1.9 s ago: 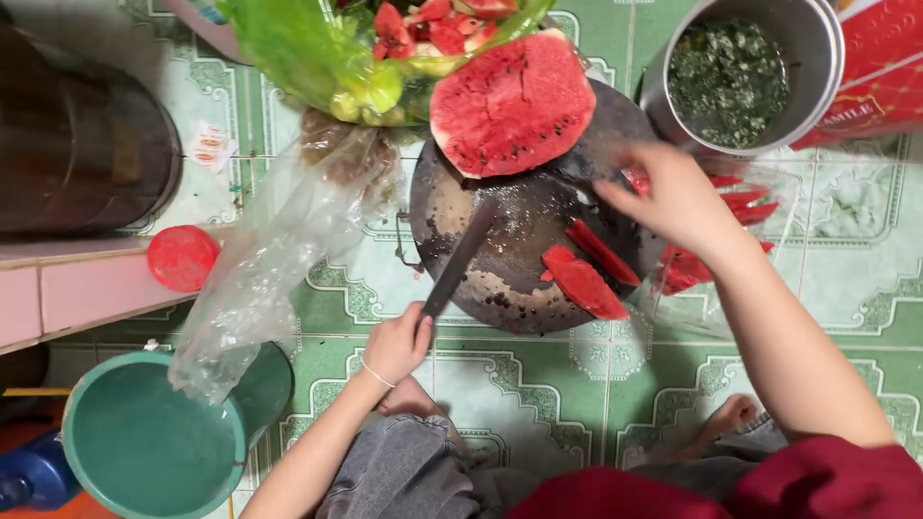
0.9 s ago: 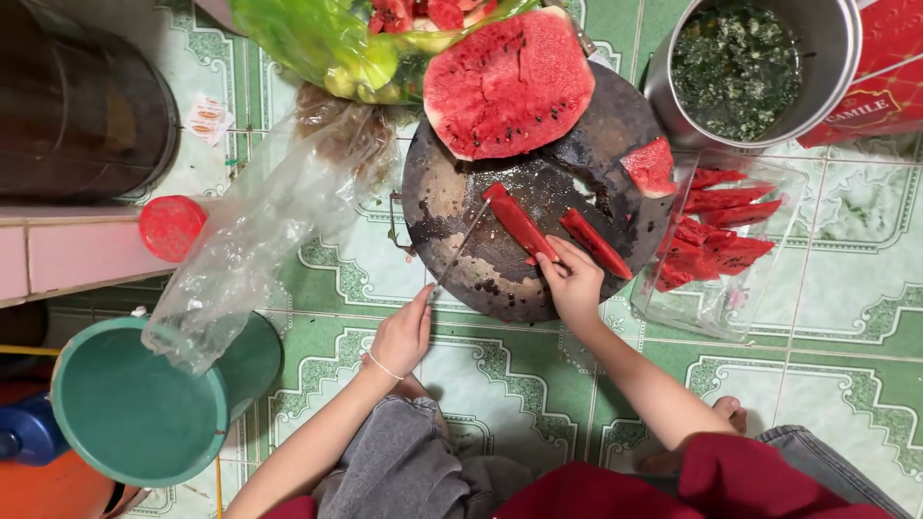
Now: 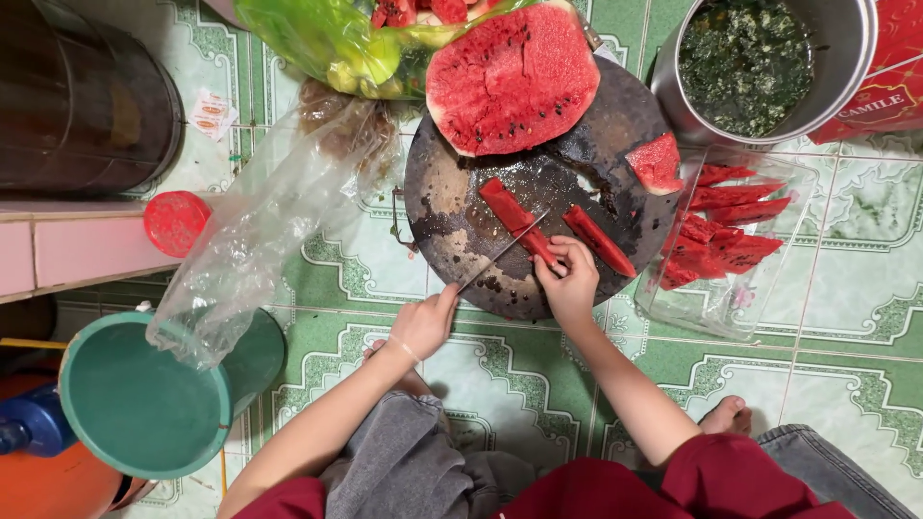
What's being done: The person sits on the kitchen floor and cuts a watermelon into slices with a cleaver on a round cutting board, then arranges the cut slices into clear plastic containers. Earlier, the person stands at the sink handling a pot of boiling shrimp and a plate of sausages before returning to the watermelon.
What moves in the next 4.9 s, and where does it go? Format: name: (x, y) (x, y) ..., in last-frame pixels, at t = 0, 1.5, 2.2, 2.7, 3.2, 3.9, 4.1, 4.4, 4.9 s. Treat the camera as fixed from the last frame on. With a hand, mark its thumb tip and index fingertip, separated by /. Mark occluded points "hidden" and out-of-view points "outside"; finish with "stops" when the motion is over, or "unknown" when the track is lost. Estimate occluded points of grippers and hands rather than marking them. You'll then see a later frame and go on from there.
cleaver with wooden handle: (490, 261) (441, 241) (417, 233) (412, 224) (418, 231) (424, 231) (465, 285) (565, 289) (524, 256)
wide watermelon slice: (516, 221) (497, 196) (500, 210) (651, 312) (680, 298) (715, 302) stops
narrow watermelon slice: (598, 241) (598, 241) (598, 241) (598, 241) (598, 241) (601, 241) (590, 238) (583, 227) (576, 218)
left hand: (455, 303)/(454, 287) (426, 288)/(426, 275) (414, 285)/(412, 275) (413, 277)/(411, 278) (416, 284)/(413, 283) (420, 283)/(417, 280) (456, 306)/(462, 289) (497, 322)/(519, 297) (485, 305)/(487, 290)
right hand: (535, 257)/(546, 249) (730, 278)/(733, 270) (501, 231)/(511, 208) (636, 331)/(649, 304) (671, 306)/(680, 291) (602, 277)/(634, 246) (591, 266)/(609, 255) (583, 261)/(601, 256) (595, 288)/(601, 279)

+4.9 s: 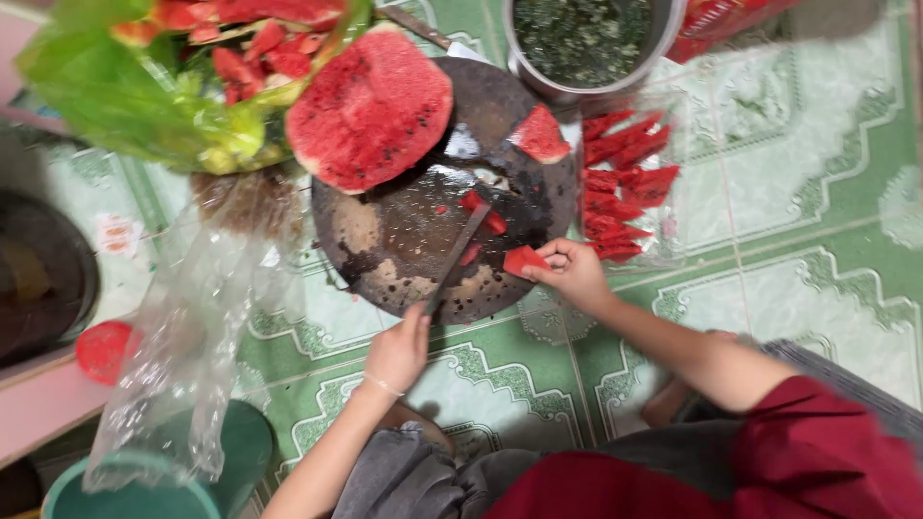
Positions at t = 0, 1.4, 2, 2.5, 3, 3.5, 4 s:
cleaver with wooden handle: (451, 264) (415, 253) (409, 252) (417, 250) (433, 247) (423, 251) (390, 286)
narrow watermelon slice: (485, 212) (485, 212) (475, 213) (668, 242) (640, 228) (638, 219) hidden
left hand: (430, 322)/(428, 307) (397, 308)/(396, 297) (393, 310)/(391, 295) (393, 305)/(391, 294) (395, 308)/(393, 296) (394, 310)/(390, 296) (396, 316)/(391, 286)
right hand: (530, 271)/(534, 260) (553, 217)/(557, 200) (482, 233)/(485, 206) (675, 255)/(676, 234) (639, 244)/(639, 233) (663, 245)/(664, 238) (514, 232)/(525, 214)

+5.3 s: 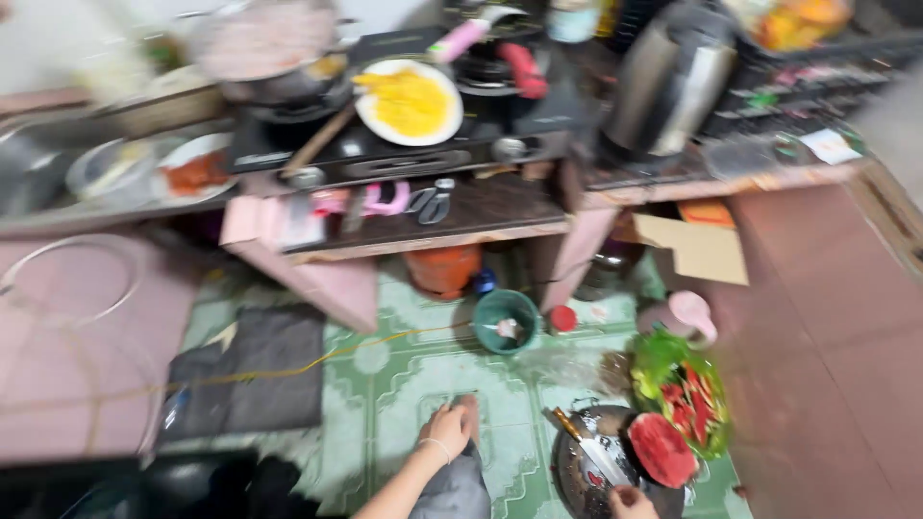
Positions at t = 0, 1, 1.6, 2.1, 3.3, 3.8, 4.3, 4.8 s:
pair of wooden chopsticks: (320, 140) (341, 191) (321, 307) (117, 215) (12, 157) outside outside (128, 201)
left hand: (467, 427)/(466, 415) (322, 259)/(314, 231) (321, 372)/(311, 337) (145, 218)/(151, 212) (102, 176)/(108, 184) (126, 251)/(113, 238) (192, 364)/(173, 348) (399, 320)/(395, 302)
right hand: (608, 487)/(615, 486) (405, 334)/(408, 331) (357, 283)/(329, 299) (384, 374)/(384, 373) (392, 341)/(389, 354) (385, 335)/(372, 345) (407, 339)/(400, 344) (443, 324)/(422, 339)

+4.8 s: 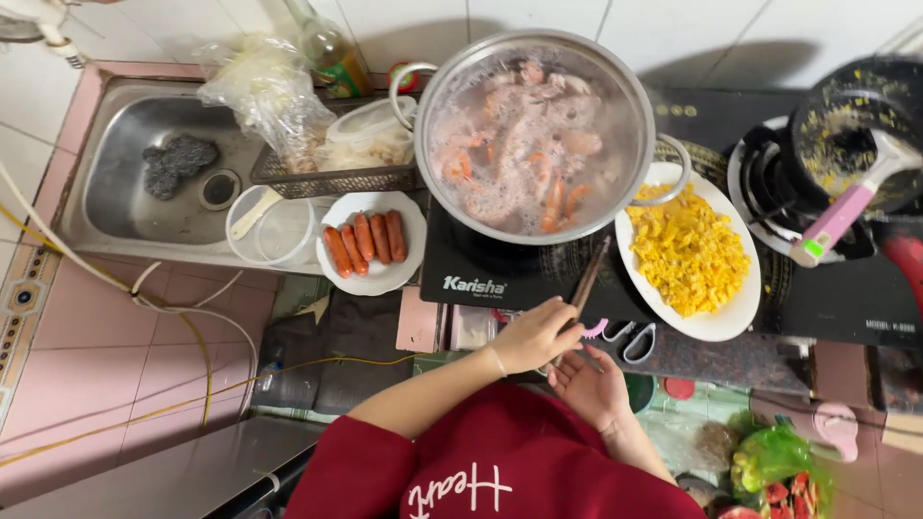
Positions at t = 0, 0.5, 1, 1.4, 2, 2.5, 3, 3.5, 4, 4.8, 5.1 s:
dark plastic basket of packaged food: (339, 154) (339, 154) (339, 154) (339, 154) (339, 154) (339, 154) (339, 154) (322, 133) (221, 106) (228, 150) (198, 152)
large clear plastic bin: hidden hidden hidden hidden hidden hidden hidden hidden (460, 159) (476, 173) (458, 147)
plastic bag with yellow food: (257, 78) (257, 78) (375, 27) (367, 38) (362, 60) stops
left hand: (575, 348)/(580, 331) (520, 288)/(532, 277) (428, 71)/(371, 47) (429, 117)/(424, 125) (262, 215)/(252, 206) (262, 219)/(264, 207) (295, 161)/(300, 174) (312, 207)/(320, 213) (197, 244)/(211, 244) (161, 275)/(171, 274) (134, 279)/(142, 278)
right hand: (588, 349)/(562, 351) (638, 364)/(614, 363) (660, 431)/(650, 426) (616, 412)/(607, 413) (562, 404)/(551, 401) (578, 418)/(567, 416) (566, 388)/(555, 384) (500, 359)/(488, 361) (453, 247)/(455, 233) (482, 234)/(477, 232) (453, 230)/(452, 222)

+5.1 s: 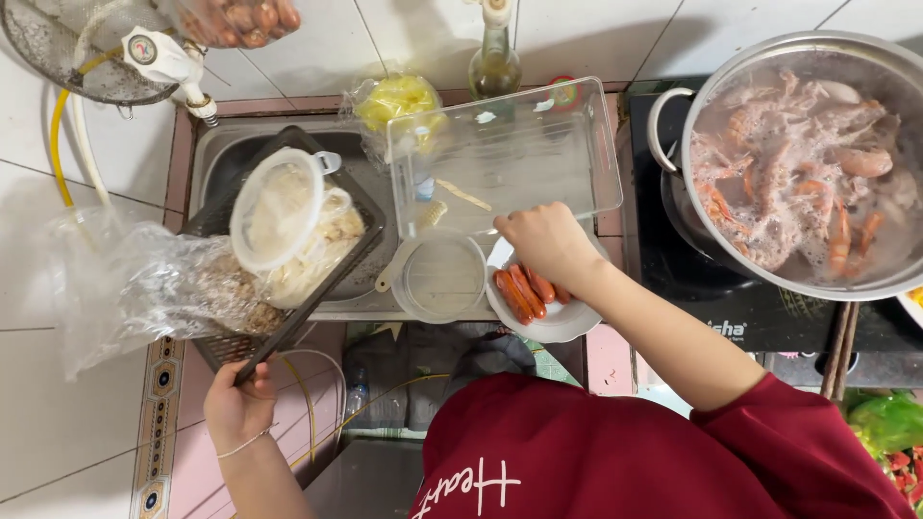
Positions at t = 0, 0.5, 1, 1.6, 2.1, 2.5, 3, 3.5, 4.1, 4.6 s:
dark plastic basket of packaged food: (281, 252) (344, 244) (480, 190) (512, 191) (419, 251) stops
large clear plastic bin: (505, 159) (543, 124) (548, 139) (539, 149) (516, 179) (367, 224) (194, 218) (413, 280) outside (898, 510)
folded clear plastic bags: (606, 332) (606, 332) (606, 332) (606, 332) (606, 332) (606, 332) (606, 332) (606, 332) (606, 332) (540, 292)
left hand: (241, 362)/(248, 359) (291, 326)/(306, 327) (403, 245)/(405, 244) (444, 228)/(455, 226) (377, 249)/(356, 223) (358, 291)/(311, 302) (191, 290)/(226, 306) (392, 393)/(360, 412) outside (518, 298)/(512, 274)
right hand: (518, 237)/(515, 230) (572, 231)/(566, 214) (592, 229)/(576, 221) (572, 233)/(568, 227) (543, 256)/(544, 254) (358, 253)/(349, 243) (547, 403)/(524, 364) (564, 452)/(579, 365) outside/(799, 510) outside

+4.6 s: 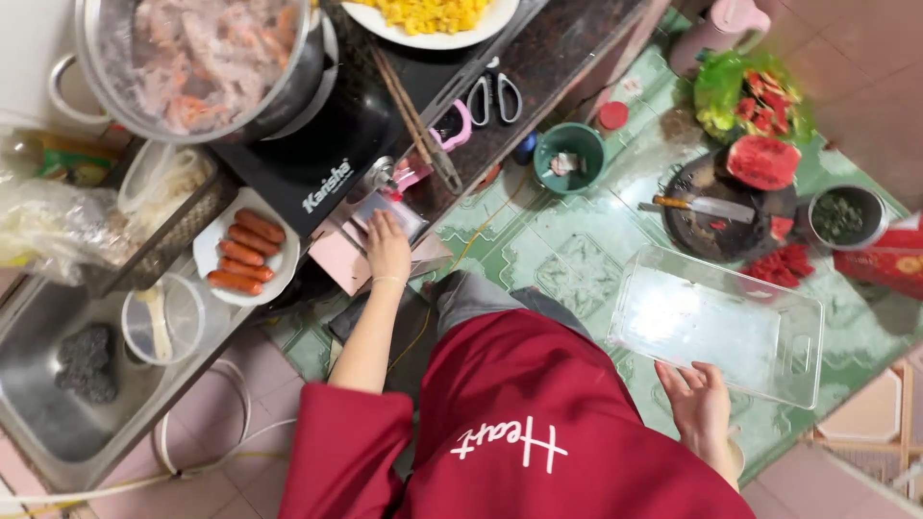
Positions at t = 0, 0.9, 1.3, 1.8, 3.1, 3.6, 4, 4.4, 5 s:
large clear plastic bin: (718, 326) (582, 248) (569, 252) (571, 256) (659, 487) (648, 469) (665, 412) (699, 381) (763, 398)
folded clear plastic bags: (389, 218) (383, 207) (400, 210) (397, 209) (662, 320) (707, 325) (707, 302) (744, 307) (788, 378)
left hand: (394, 233)/(382, 211) (381, 224)/(379, 225) (407, 229)/(397, 227) (424, 232)/(419, 224) (586, 290)/(591, 285) (663, 301)/(666, 300) (670, 287)/(672, 285) (715, 280)/(717, 280) (754, 358)/(755, 360)
right hand: (700, 365)/(686, 362) (596, 293)/(600, 285) (588, 295)/(589, 288) (589, 297)/(593, 291) (634, 518)/(626, 509) (663, 497)/(655, 498) (682, 428)/(684, 429) (705, 404)/(707, 401) (776, 392)/(761, 371)

